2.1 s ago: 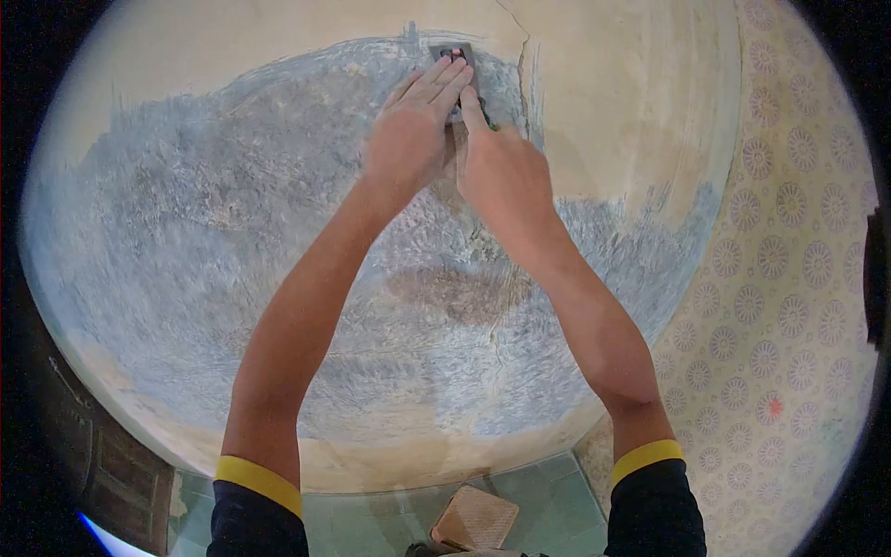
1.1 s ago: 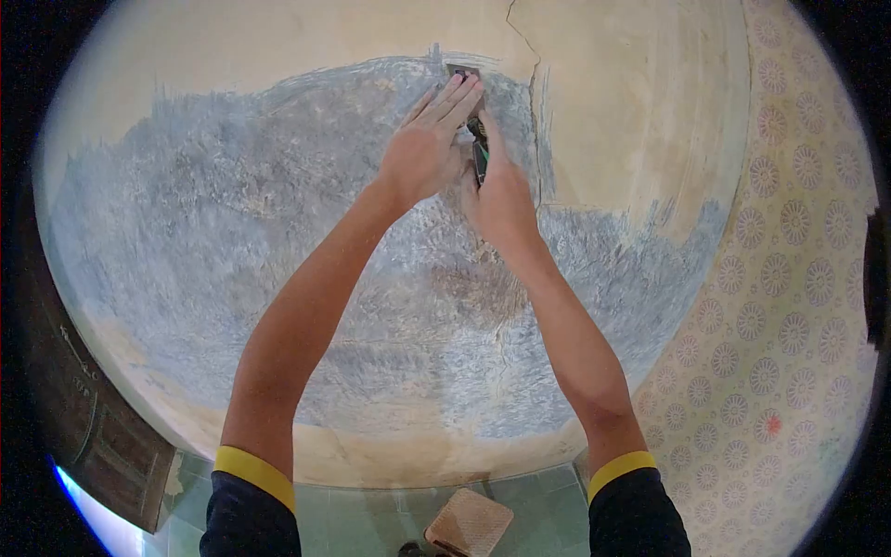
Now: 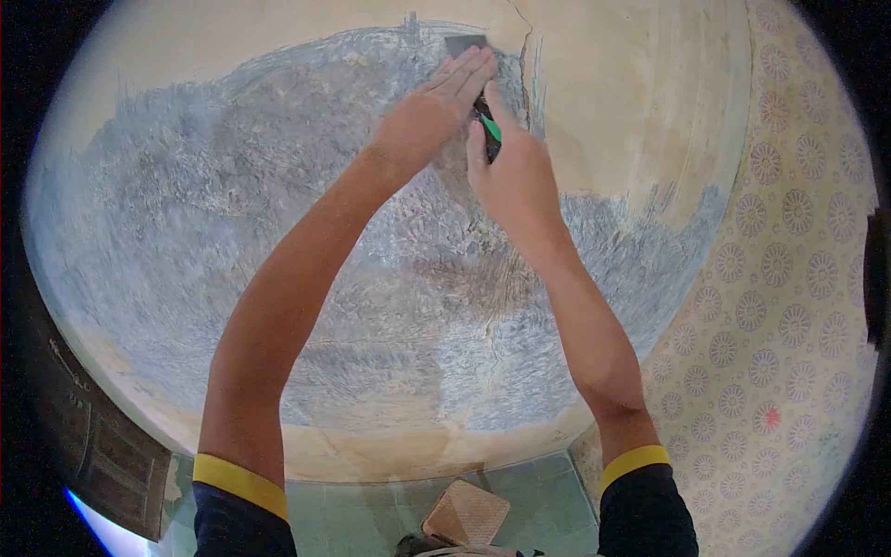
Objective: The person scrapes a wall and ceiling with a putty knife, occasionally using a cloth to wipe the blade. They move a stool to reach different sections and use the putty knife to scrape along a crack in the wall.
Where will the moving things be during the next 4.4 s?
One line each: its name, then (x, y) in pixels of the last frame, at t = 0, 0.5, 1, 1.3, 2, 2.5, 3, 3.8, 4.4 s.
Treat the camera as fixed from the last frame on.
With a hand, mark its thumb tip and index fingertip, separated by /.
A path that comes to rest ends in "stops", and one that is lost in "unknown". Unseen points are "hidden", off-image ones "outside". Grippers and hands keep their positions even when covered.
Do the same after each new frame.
putty knife with green and black handle: (480, 102) (503, 93) (519, 96) (523, 93) (520, 90) (527, 77) (509, 83) (507, 91) (506, 84)
left hand: (465, 106)/(498, 63) (485, 98)/(519, 60) (504, 94)/(535, 61) (502, 94)/(535, 58) (496, 92)/(526, 53) (500, 78)/(528, 43) (490, 84)/(515, 54) (478, 83)/(519, 54) (474, 85)/(513, 51)
right hand: (477, 131)/(496, 97) (505, 115)/(517, 91) (523, 117)/(531, 94) (530, 114)/(536, 94) (522, 107)/(532, 82) (526, 103)/(537, 73) (507, 108)/(524, 74) (499, 127)/(527, 84) (501, 115)/(523, 73)

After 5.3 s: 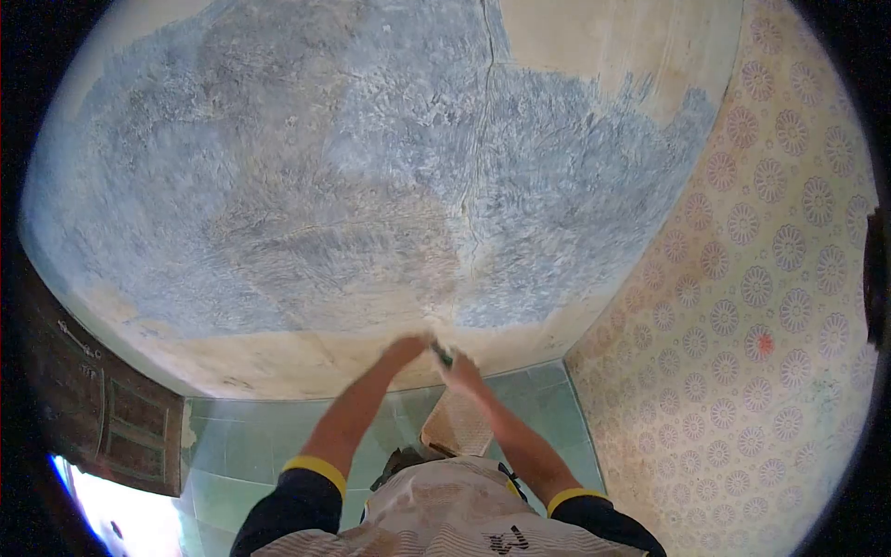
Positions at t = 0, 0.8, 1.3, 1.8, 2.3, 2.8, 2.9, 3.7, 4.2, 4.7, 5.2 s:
putty knife with green and black handle: (440, 352) (422, 397) (414, 401) (453, 396) (443, 400) (381, 339) (380, 329) (426, 287) (437, 278) (446, 278) (446, 276)
small folded brownish cloth: hidden (393, 441) (395, 443) (361, 418) (329, 391) (302, 366) (294, 351) (396, 303) hidden hidden hidden
left hand: (426, 345)/(432, 331) (358, 415)/(367, 403) (384, 430)/(390, 426) (422, 441)/(422, 429) (416, 436)/(414, 427) (303, 360)/(302, 355) (299, 345)/(301, 344) (423, 269)/(433, 291) (438, 265)/(440, 288) (448, 267)/(445, 291) (445, 263)/(442, 286)
right hand: (433, 357)/(445, 344) (417, 424)/(427, 434) (403, 435)/(415, 436) (436, 430)/(439, 431) (424, 422)/(427, 429) (373, 352)/(386, 345) (370, 345)/(389, 334) (418, 295)/(438, 286) (430, 284)/(449, 276) stops

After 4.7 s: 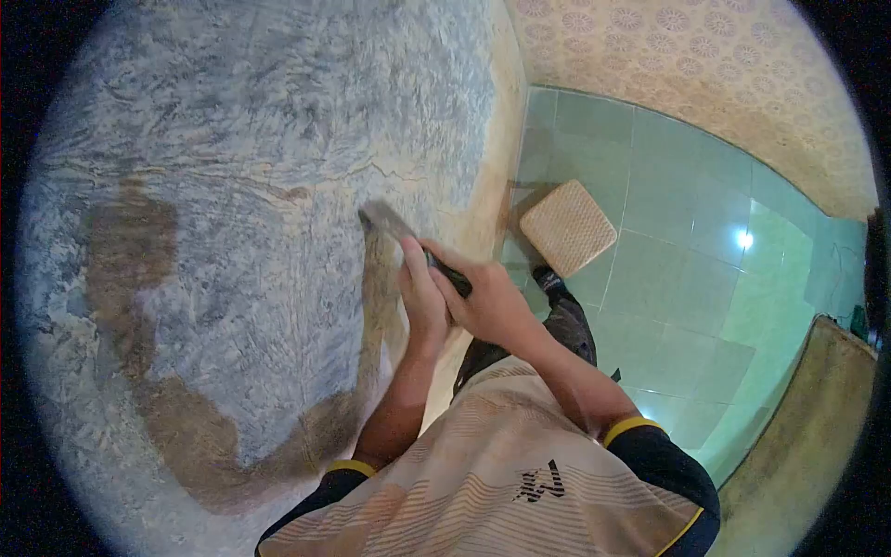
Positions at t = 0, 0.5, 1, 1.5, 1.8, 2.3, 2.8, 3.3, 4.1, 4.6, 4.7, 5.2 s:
putty knife with green and black handle: (418, 249) (415, 250) (418, 253) (414, 251) (416, 248) (419, 255) (412, 248) (408, 236) (420, 275) (424, 261) (427, 254) (443, 268)
left hand: (400, 240)/(437, 252) (391, 243)/(427, 254) (399, 249)/(434, 264) (397, 243)/(433, 251) (401, 237)/(434, 249) (401, 246)/(433, 258) (391, 245)/(425, 252) (386, 235)/(427, 245) (402, 266)/(432, 259) (410, 257)/(434, 262) (413, 257)/(437, 264) (430, 266)/(445, 267)
right hand: (435, 278)/(428, 243) (430, 282)/(424, 245) (435, 285)/(428, 250) (438, 279)/(430, 246) (437, 273)/(430, 237) (438, 278)/(430, 242) (429, 284)/(424, 245) (425, 273)/(419, 234) (438, 296)/(434, 266) (436, 290)/(433, 260) (441, 287)/(438, 258) (455, 293)/(454, 265)

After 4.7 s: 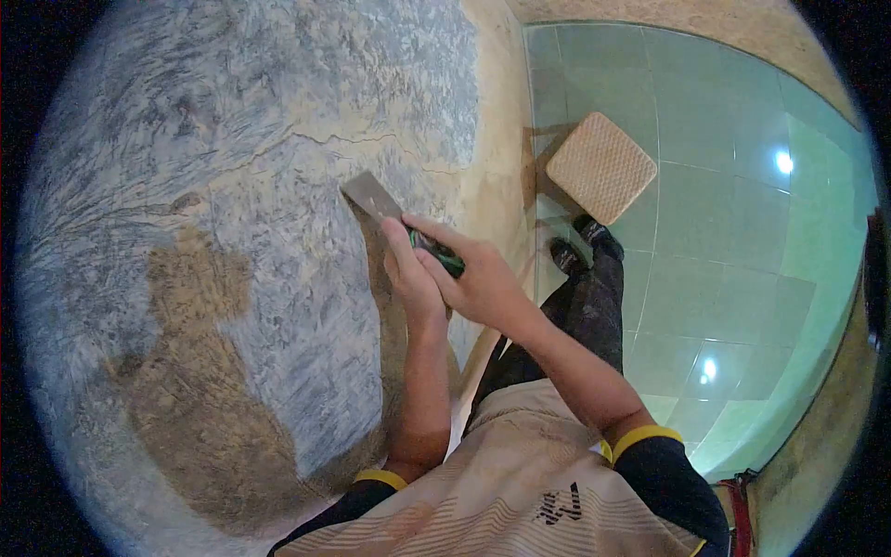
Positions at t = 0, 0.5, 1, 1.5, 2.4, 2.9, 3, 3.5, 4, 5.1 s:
putty knife with green and black handle: (402, 227) (438, 240) (457, 251) (459, 234) (461, 199) (468, 199) (467, 192) (468, 202) stops
left hand: (383, 236)/(424, 237) (420, 241)/(445, 239) (441, 257)/(468, 266) (446, 229)/(457, 230) (449, 183)/(478, 206) (454, 180)/(482, 204) (452, 183)/(483, 202) (454, 187)/(485, 209) stops
right hand: (426, 268)/(417, 230) (457, 270)/(449, 234) (471, 278)/(466, 247) (472, 260)/(467, 234) (475, 211)/(469, 193) (482, 208)/(474, 193) (482, 206)/(473, 194) (484, 211)/(474, 196) stops

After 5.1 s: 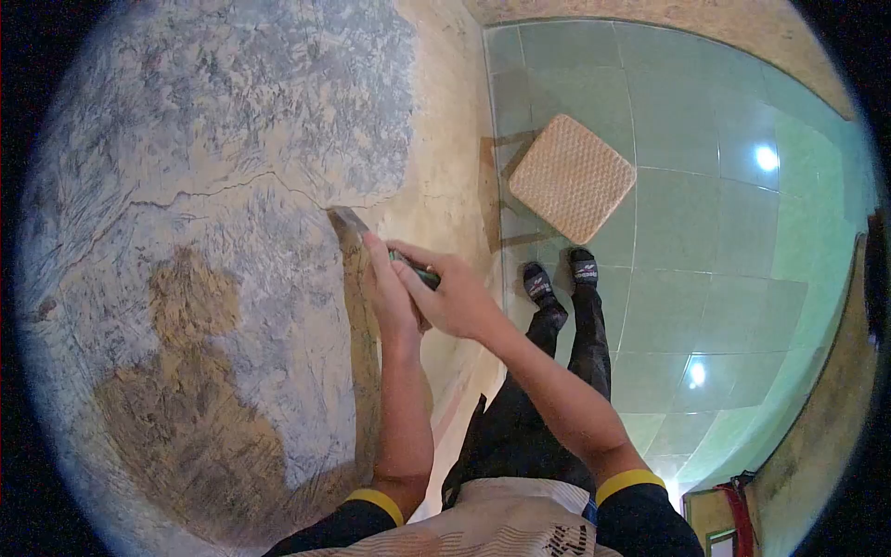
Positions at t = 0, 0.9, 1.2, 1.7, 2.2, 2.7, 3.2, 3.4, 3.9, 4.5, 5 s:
putty knife with green and black handle: (383, 249) (391, 243) (392, 242) (410, 264) (406, 317) (395, 298) (400, 280) (395, 279) (404, 290) (394, 272) (417, 279)
left hand: (363, 230)/(402, 247) (371, 219)/(411, 238) (370, 227)/(409, 237) (392, 261)/(426, 266) (389, 310)/(415, 305) (377, 300)/(410, 296) (380, 281)/(413, 284) (374, 277)/(405, 274) (381, 286)/(414, 287) (377, 267)/(410, 272) (411, 273)/(439, 282)
right hand: (400, 263)/(394, 242) (406, 257)/(399, 238) (409, 257)/(404, 240) (428, 286)/(420, 265) (421, 328)/(412, 302) (412, 320)/(405, 295) (417, 298)/(408, 275) (412, 308)/(406, 285) (419, 308)/(410, 285) (409, 293)/(404, 273) (437, 290)/(424, 279)

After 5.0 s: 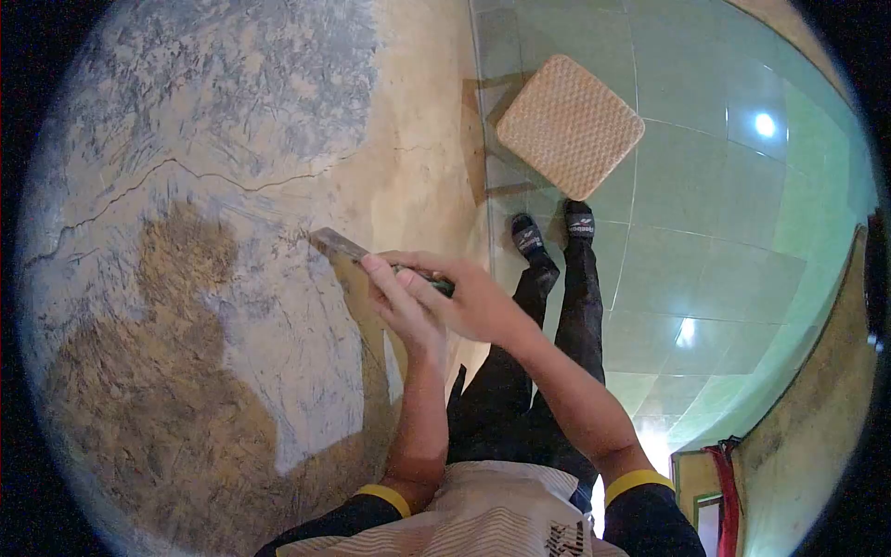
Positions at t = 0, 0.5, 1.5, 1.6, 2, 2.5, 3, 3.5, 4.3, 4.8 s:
putty knife with green and black handle: (383, 266) (395, 359) (378, 289) (390, 311) (385, 263) (376, 254) (354, 273) (348, 295) (476, 360) (723, 352)
small folded brownish cloth: hidden hidden hidden hidden hidden hidden hidden hidden (416, 382) (667, 430)
left hand: (373, 261)/(412, 265) (377, 355)/(401, 341) (365, 300)/(398, 295) (382, 310)/(410, 302) (365, 274)/(402, 270) (347, 261)/(389, 256) (332, 287)/(370, 274) (325, 311)/(367, 295) (426, 381)/(442, 364) (703, 435)/(668, 410)
right hand: (409, 282)/(392, 264) (411, 374)/(401, 347) (399, 318)/(388, 292) (410, 333)/(396, 306) (401, 296)/(392, 269) (389, 285)/(382, 253) (375, 317)/(366, 282) (363, 332)/(352, 286) (480, 369)/(487, 358) (714, 387)/(716, 372)

